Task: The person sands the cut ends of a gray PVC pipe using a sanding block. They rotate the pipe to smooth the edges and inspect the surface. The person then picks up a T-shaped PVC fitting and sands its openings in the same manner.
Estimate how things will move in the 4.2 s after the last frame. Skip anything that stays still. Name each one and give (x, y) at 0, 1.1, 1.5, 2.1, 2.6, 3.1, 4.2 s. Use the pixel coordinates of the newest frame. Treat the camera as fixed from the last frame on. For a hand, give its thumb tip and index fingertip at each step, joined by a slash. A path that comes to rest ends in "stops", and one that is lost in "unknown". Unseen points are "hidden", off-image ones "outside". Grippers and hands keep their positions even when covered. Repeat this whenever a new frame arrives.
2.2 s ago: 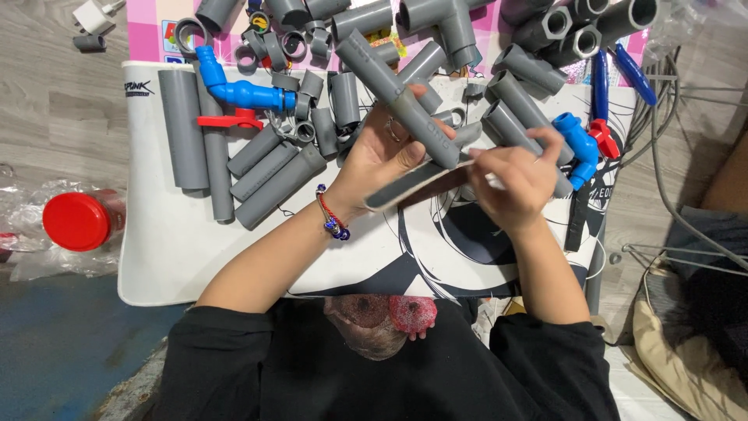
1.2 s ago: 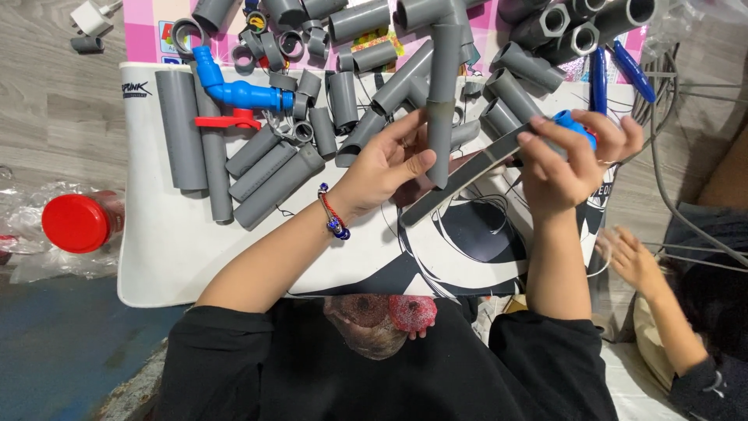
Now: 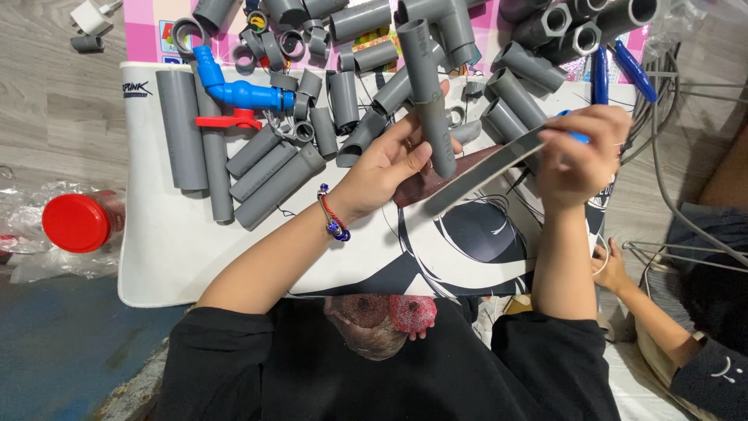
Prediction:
flat dark sanding stick: (491, 167) (517, 147) (514, 144) (512, 142) (512, 141) (521, 138) (579, 119)
right hand: (553, 136)/(542, 140) (565, 131)/(563, 129) (562, 133)/(560, 127) (559, 133)/(559, 129) (558, 132)/(558, 130) (559, 133)/(560, 130) (588, 127)/(595, 133)

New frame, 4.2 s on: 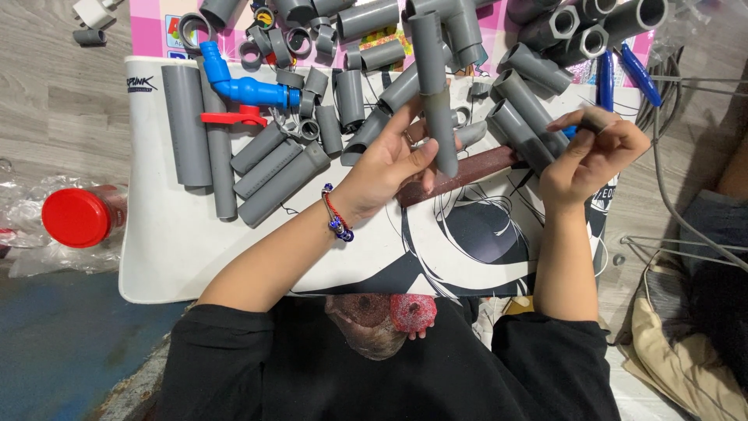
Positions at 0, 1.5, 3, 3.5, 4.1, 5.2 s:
gray PVC pipe with tapered tip: (435, 95) (417, 121) (417, 140) (415, 141) (413, 142) (402, 119)
flat dark sanding stick: (584, 120) (444, 225) (433, 207) (461, 189) (454, 198) (558, 95)
left hand: (436, 146)/(436, 95) (449, 165)/(456, 123) (458, 180)/(454, 148) (453, 174)/(445, 147) (449, 172)/(443, 148) (441, 150)/(437, 123)
right hand: (594, 129)/(600, 135) (474, 212)/(476, 181) (468, 192)/(473, 174) (494, 168)/(495, 145) (484, 181)/(484, 155) (550, 130)/(540, 154)

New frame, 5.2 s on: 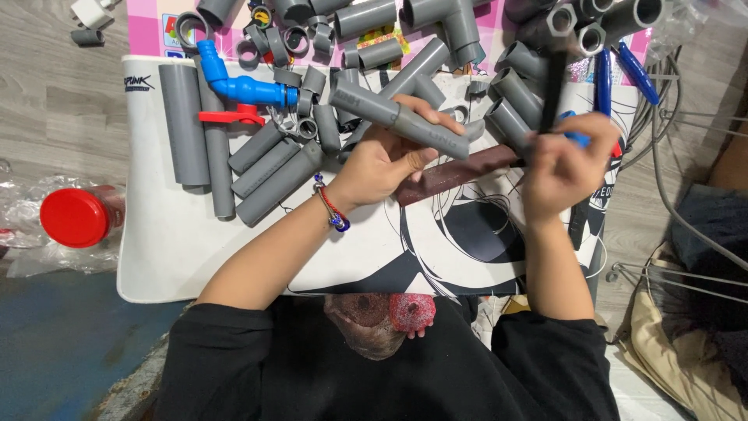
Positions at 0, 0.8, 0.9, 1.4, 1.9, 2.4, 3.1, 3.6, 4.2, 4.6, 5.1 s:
gray PVC pipe with tapered tip: (399, 118) (424, 119) (424, 122) (404, 99) (435, 116) (441, 125) (421, 123) (423, 125) (412, 116) (430, 128) (431, 130)
flat dark sanding stick: (554, 94) (439, 202) (434, 200) (562, 77) (468, 218) (476, 202) (457, 184) (444, 196) (555, 137) (417, 222) (454, 192)
left hand: (438, 148)/(433, 122) (453, 163)/(453, 106) (451, 166)/(449, 113) (434, 146)/(431, 95) (454, 163)/(447, 99) (460, 172)/(464, 110) (448, 165)/(448, 121) (453, 166)/(452, 120) (447, 160)/(442, 113) (456, 172)/(457, 124) (457, 175)/(462, 125)
right hand: (546, 128)/(536, 152) (464, 193)/(467, 160) (462, 191)/(467, 161) (552, 132)/(538, 149) (467, 202)/(488, 169) (452, 186)/(494, 162) (499, 156)/(487, 149) (500, 157)/(476, 157) (574, 140)/(546, 135) (450, 201)/(468, 177) (484, 179)/(491, 148)

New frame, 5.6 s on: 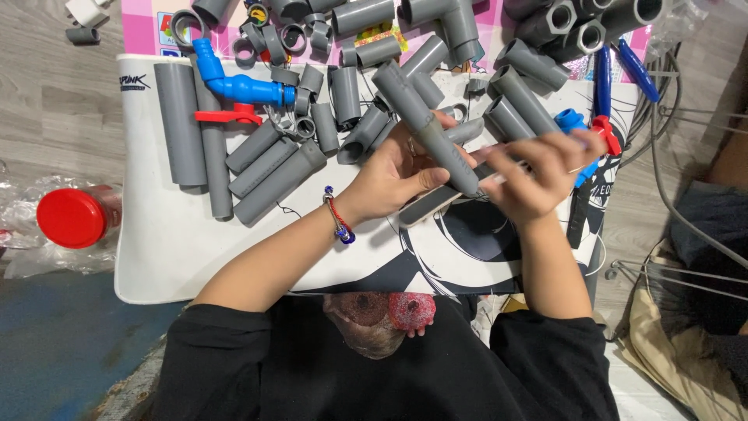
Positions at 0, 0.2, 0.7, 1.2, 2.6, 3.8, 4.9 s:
gray PVC pipe with tapered tip: (427, 129) (426, 131) (422, 126) (424, 134) (459, 113) (452, 116) (438, 104)
flat dark sanding stick: (450, 194) (444, 195) (447, 194) (446, 189) (447, 190) (464, 184) (578, 133)
left hand: (456, 175)/(459, 121) (456, 176)/(457, 126) (452, 170)/(453, 122) (455, 170)/(454, 129) (444, 163)/(452, 122) (438, 166)/(451, 128) (429, 154)/(439, 116)
right hand: (477, 184)/(487, 154) (470, 185)/(482, 157) (473, 191)/(479, 168) (465, 191)/(481, 181) (474, 163)/(466, 167) (497, 155)/(487, 157) (569, 143)/(570, 140)

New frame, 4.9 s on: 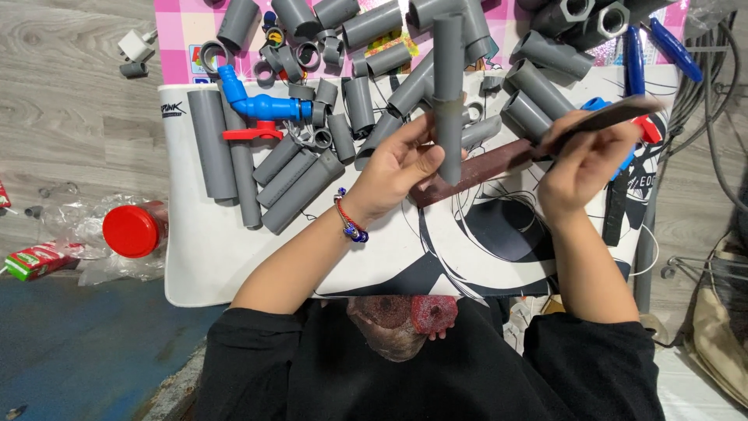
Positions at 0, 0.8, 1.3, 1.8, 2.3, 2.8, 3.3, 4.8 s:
gray PVC pipe with tapered tip: (448, 102) (455, 111) (432, 119) (439, 126) (436, 128) (437, 128) (444, 130) (429, 101)
flat dark sanding stick: (598, 120) (526, 152) (486, 165) (447, 202) (473, 180) (468, 181) (443, 205) (541, 157)
left hand: (440, 153)/(450, 113) (451, 157)/(459, 111) (448, 166)/(459, 125) (455, 170)/(465, 130) (452, 170)/(461, 131) (458, 174)/(466, 127) (458, 174)/(468, 132) (442, 152)/(450, 105)
right hand: (589, 131)/(591, 128) (515, 154)/(530, 150) (533, 138)/(523, 138) (483, 196)/(490, 179) (504, 166)/(509, 142) (500, 159)/(509, 149) (470, 196)/(477, 189) (569, 146)/(577, 123)

